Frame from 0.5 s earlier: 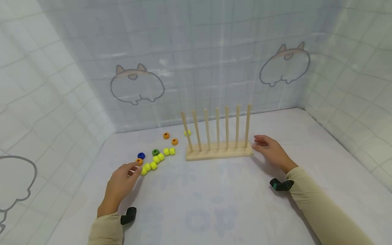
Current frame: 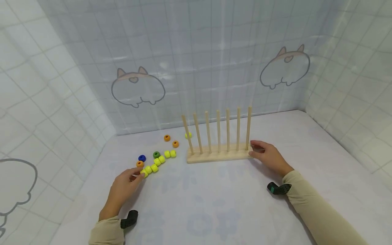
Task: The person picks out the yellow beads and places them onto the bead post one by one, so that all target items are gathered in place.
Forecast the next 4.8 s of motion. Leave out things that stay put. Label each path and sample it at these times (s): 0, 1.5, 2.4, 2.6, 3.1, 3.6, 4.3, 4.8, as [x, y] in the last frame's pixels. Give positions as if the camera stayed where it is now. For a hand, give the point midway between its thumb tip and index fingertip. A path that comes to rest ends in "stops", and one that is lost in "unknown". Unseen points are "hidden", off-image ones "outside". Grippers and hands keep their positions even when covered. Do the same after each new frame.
yellow bead: [144, 174] [140, 173] [140, 171] [142, 168] [145, 164] [152, 159] [161, 152] [165, 147]
left hand: [137, 173] [133, 175] [134, 170] [136, 168] [140, 162] [146, 158] [156, 151] [160, 144]

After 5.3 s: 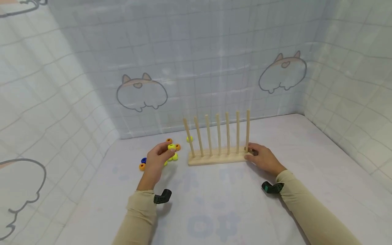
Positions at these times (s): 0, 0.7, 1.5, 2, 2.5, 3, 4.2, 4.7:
yellow bead: [171, 148] [178, 143] [178, 125] [179, 120] [180, 117] [182, 116] stops
left hand: [167, 146] [173, 143] [173, 125] [174, 119] [176, 117] [177, 116] stops

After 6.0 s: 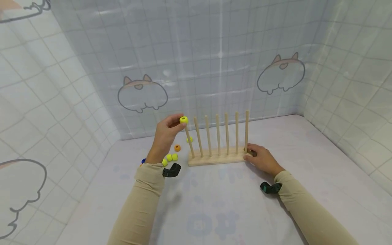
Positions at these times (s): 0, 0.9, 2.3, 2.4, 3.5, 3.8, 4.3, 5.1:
yellow bead: [184, 120] [186, 124] [194, 156] stops
left hand: [179, 119] [180, 121] [157, 148] [155, 150] [139, 166] [142, 168] [145, 172] [146, 173]

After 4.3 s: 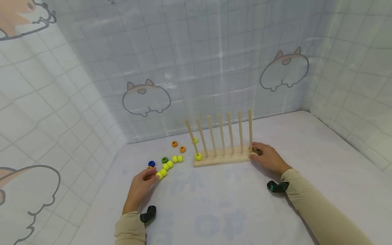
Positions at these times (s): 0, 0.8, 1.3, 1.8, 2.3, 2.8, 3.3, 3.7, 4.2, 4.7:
yellow bead: [159, 176] [159, 175] [156, 174] [154, 173] [154, 170] [156, 170] [156, 168] [157, 163] [161, 155] [169, 151]
left hand: [151, 174] [152, 175] [150, 172] [149, 172] [147, 170] [149, 169] [149, 167] [149, 162] [155, 154] [163, 150]

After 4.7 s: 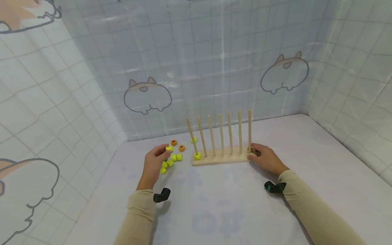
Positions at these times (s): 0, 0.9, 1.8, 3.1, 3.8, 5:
yellow bead: [169, 149] [177, 140] [182, 130] [181, 119] [183, 117] [185, 117]
left hand: [163, 148] [172, 139] [177, 130] [176, 117] [177, 115] [180, 116]

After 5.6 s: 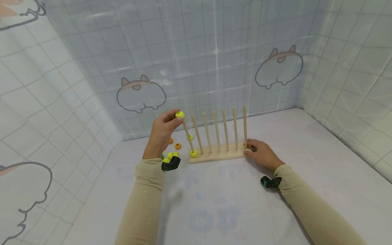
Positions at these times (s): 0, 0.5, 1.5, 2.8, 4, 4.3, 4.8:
yellow bead: [180, 115] [181, 115] [182, 116] [194, 150] stops
left hand: [175, 114] [176, 114] [177, 115] [155, 142] [143, 160] [145, 162] [150, 164]

